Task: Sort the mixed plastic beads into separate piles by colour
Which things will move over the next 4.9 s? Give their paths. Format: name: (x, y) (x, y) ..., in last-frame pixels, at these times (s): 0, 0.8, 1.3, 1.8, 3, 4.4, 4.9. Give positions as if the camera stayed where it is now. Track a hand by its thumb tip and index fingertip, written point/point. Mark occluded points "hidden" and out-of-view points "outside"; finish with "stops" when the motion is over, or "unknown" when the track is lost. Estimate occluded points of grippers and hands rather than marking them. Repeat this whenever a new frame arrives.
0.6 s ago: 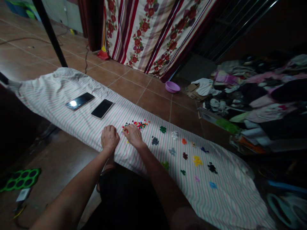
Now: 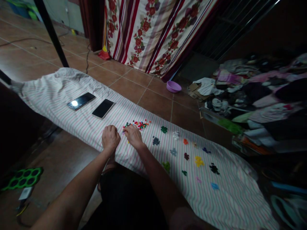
dark grey bead: hidden (125, 128) (152, 132) (155, 136) hidden hidden hidden
black bead: hidden hidden hidden hidden hidden (191, 152) (220, 171)
right hand: (125, 132)/(123, 131) (127, 130)/(124, 129) (154, 134)/(150, 132) (160, 139)/(155, 136) (127, 131)/(126, 131) (192, 156)/(189, 152) (223, 177)/(218, 171)

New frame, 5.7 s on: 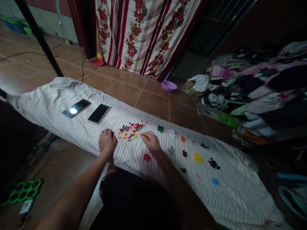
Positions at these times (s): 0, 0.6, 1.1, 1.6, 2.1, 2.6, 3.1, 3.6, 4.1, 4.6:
dark grey bead: hidden hidden (137, 122) (157, 135) (155, 136) hidden hidden hidden hidden hidden
dark grey bead: hidden hidden hidden hidden hidden hidden (123, 123) (152, 132) (156, 137) hidden
right hand: (142, 136)/(140, 136) (127, 126)/(125, 126) (137, 126)/(135, 123) (158, 138)/(155, 135) (160, 139)/(155, 137) (132, 128)/(129, 128) (125, 124)/(122, 124) (154, 135)/(151, 133) (158, 139)/(154, 138) (132, 130)/(129, 130)

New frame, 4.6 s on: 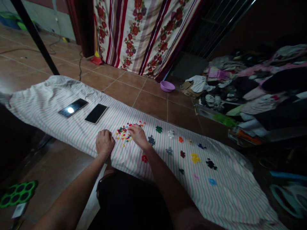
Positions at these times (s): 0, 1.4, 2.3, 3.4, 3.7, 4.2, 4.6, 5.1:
dark grey bead: hidden (122, 127) (147, 132) (150, 135) hidden hidden hidden hidden
dark grey bead: hidden hidden hidden hidden hidden (124, 128) (131, 127) (153, 138)
right hand: (130, 130)/(127, 130) (124, 127)/(122, 128) (148, 134)/(146, 132) (152, 136)/(149, 134) (132, 132)/(129, 132) (126, 131)/(123, 129) (132, 130)/(130, 129) (155, 141)/(152, 138)

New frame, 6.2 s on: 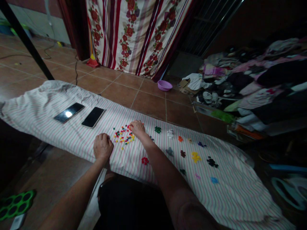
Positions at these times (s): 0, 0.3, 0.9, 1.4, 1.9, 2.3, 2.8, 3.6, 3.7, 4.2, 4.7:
tan bead: hidden (131, 123) (142, 126) (184, 138) (197, 142) (190, 138) hidden hidden hidden hidden hidden
brown bead: hidden hidden hidden hidden hidden hidden hidden (134, 124) (134, 124) (152, 129) (180, 148)
right hand: (131, 127)/(129, 127) (132, 125)/(130, 125) (145, 129)/(142, 129) (186, 140)/(182, 138) (199, 144)/(194, 141) (191, 142)/(187, 139) (191, 138)/(188, 135) (135, 127)/(133, 126) (135, 126)/(133, 126) (155, 133)/(151, 130) (183, 153)/(178, 149)

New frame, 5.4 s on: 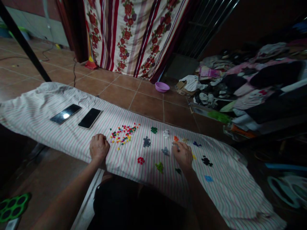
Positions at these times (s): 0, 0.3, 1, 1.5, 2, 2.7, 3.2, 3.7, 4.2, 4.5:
brown bead: hidden hidden (128, 124) (175, 147) (176, 152) hidden hidden hidden hidden hidden
brown bead: hidden hidden hidden hidden hidden hidden (134, 124) (177, 146) (177, 151) hidden
right hand: (174, 146)/(172, 143) (139, 128)/(136, 128) (131, 127)/(128, 125) (179, 150)/(174, 148) (178, 154)/(175, 152) (136, 128)/(132, 127) (137, 126)/(134, 125) (179, 149)/(176, 145) (180, 155)/(176, 152) (149, 135)/(145, 134)

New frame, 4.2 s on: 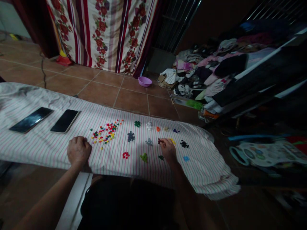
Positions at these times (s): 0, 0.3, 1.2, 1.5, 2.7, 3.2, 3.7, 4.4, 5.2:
dark green bead: hidden hidden (139, 133) (163, 153) hidden hidden hidden hidden hidden
dark green bead: hidden hidden hidden hidden hidden hidden (115, 124) (145, 139) (168, 154)
right hand: (162, 143)/(159, 140) (132, 129)/(129, 128) (141, 136)/(138, 134) (166, 156)/(162, 153) (153, 148)/(150, 144) (119, 127)/(114, 126) (117, 126)/(115, 126) (148, 143)/(144, 140) (173, 158)/(168, 155)

